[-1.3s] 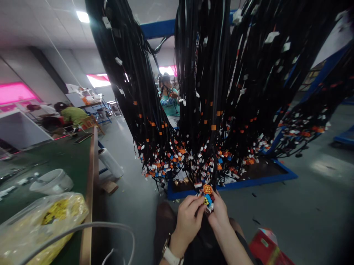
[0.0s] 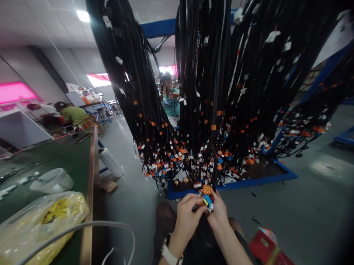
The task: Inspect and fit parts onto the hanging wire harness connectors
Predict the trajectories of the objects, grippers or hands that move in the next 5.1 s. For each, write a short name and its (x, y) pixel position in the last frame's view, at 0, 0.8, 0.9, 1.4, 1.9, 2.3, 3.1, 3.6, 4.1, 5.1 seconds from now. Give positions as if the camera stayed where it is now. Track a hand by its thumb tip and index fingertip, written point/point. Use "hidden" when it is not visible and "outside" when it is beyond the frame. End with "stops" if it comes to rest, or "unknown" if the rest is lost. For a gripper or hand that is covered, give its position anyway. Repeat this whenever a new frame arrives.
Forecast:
black wire harness with orange and blue connectors: (207, 197) (206, 199) (205, 199) (207, 199) (206, 201) (206, 201) (204, 199) (198, 199) (207, 208) (202, 206)
left hand: (204, 206)/(206, 202) (204, 207)/(204, 204) (204, 207)/(203, 197) (208, 207)/(206, 201) (210, 208)/(203, 207) (210, 212)/(203, 206) (209, 207)/(202, 205) (188, 190)/(195, 191) (182, 188)/(190, 191) (184, 188)/(197, 194)
right hand: (208, 188)/(211, 187) (208, 188)/(211, 188) (208, 188)/(211, 189) (209, 189)/(211, 189) (207, 190)/(210, 190) (207, 190)/(210, 190) (206, 189)/(210, 189) (203, 188)/(203, 185) (207, 189)/(203, 193) (204, 196)/(205, 186)

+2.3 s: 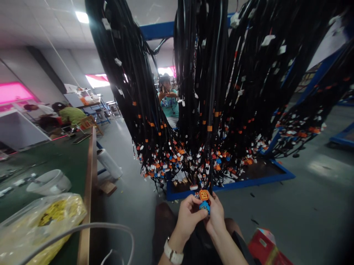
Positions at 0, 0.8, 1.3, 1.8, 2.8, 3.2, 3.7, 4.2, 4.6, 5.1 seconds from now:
black wire harness with orange and blue connectors: (204, 201) (202, 200) (197, 199) (205, 208) (201, 206) (198, 201) (197, 201) (198, 202) (198, 199) (215, 194)
left hand: (209, 212)/(201, 206) (207, 207)/(200, 205) (186, 190)/(194, 192) (181, 189)/(188, 191) (183, 189)/(196, 195) (180, 187)/(191, 189) (183, 189)/(193, 190) (188, 193)/(194, 191) (188, 193)/(194, 189) (194, 198)/(194, 196)
right hand: (205, 190)/(209, 190) (205, 189)/(208, 190) (202, 188)/(202, 185) (205, 190)/(202, 194) (202, 196)/(203, 186) (208, 190)/(209, 185) (204, 199)/(195, 191) (206, 201)/(196, 194) (203, 197)/(196, 193) (214, 187)/(212, 188)

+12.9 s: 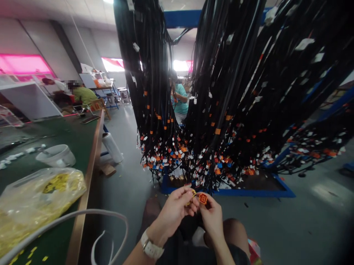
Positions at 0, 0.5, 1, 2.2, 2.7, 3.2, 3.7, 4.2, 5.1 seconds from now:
black wire harness with orange and blue connectors: (202, 199) (199, 203) (198, 205) (199, 206) (204, 209) (207, 210) (204, 211) (204, 211) (203, 214)
small yellow connector clip: (194, 192) (192, 201) (194, 204) (198, 206) (200, 209) (201, 213) (201, 209) (202, 210) hidden
left hand: (194, 192)/(195, 193) (193, 199)/(193, 198) (194, 202)/(195, 202) (198, 205)/(202, 204) (199, 212)/(208, 209) (200, 214)/(204, 212) (200, 210)/(202, 212) (201, 209)/(199, 217) (203, 215)/(206, 211)
right hand: (199, 200)/(197, 194) (198, 206)/(193, 195) (198, 210)/(191, 198) (195, 212)/(194, 194) (200, 214)/(195, 199) (203, 214)/(199, 200) (201, 213)/(197, 201) (201, 212)/(197, 202) (199, 215)/(197, 195)

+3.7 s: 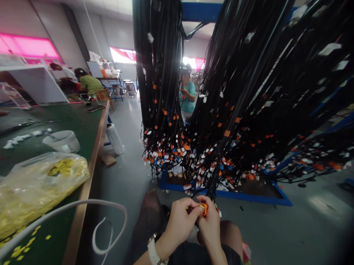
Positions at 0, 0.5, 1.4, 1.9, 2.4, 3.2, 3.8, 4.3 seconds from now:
left hand: (201, 208)/(202, 211) (201, 207)/(198, 214) (204, 213)/(206, 210) (204, 213)/(208, 210) (201, 214)/(206, 212) (203, 217)/(204, 211) (201, 215)/(205, 212) (204, 221)/(202, 213)
right hand: (200, 211)/(197, 199) (200, 210)/(197, 200) (198, 213)/(198, 193) (199, 214)/(198, 195) (199, 216)/(196, 196) stops

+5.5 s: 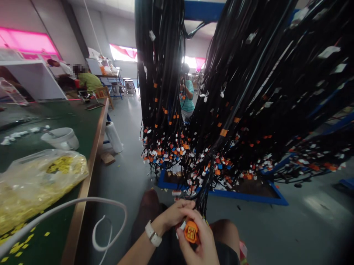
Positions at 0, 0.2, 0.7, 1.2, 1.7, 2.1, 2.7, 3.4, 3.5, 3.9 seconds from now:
black wire harness with orange and blue connectors: (191, 230) (200, 223) (205, 212) (208, 207) (218, 250) (217, 256) (217, 234) (218, 226) (218, 226) (214, 221)
black wire bundle with white connectors: hidden hidden hidden (191, 185) (190, 195) (198, 196) (194, 191) (194, 193) (193, 193) (188, 187)
left hand: (195, 203)/(192, 217) (196, 204)/(192, 216) (197, 199)/(195, 213) (186, 189)/(188, 190) (183, 188)/(182, 185) (199, 198)/(194, 186) (194, 194)/(195, 178) (196, 187)/(194, 187) (193, 185)/(191, 184) (184, 178)/(184, 178)
right hand: (183, 229)/(181, 212) (195, 217)/(204, 196) (200, 204)/(198, 191) (204, 195)/(201, 195) (219, 251)/(202, 226) outside/(197, 244) (209, 229)/(209, 215) (221, 229)/(219, 210) (221, 231)/(219, 211) (218, 226)/(215, 209)

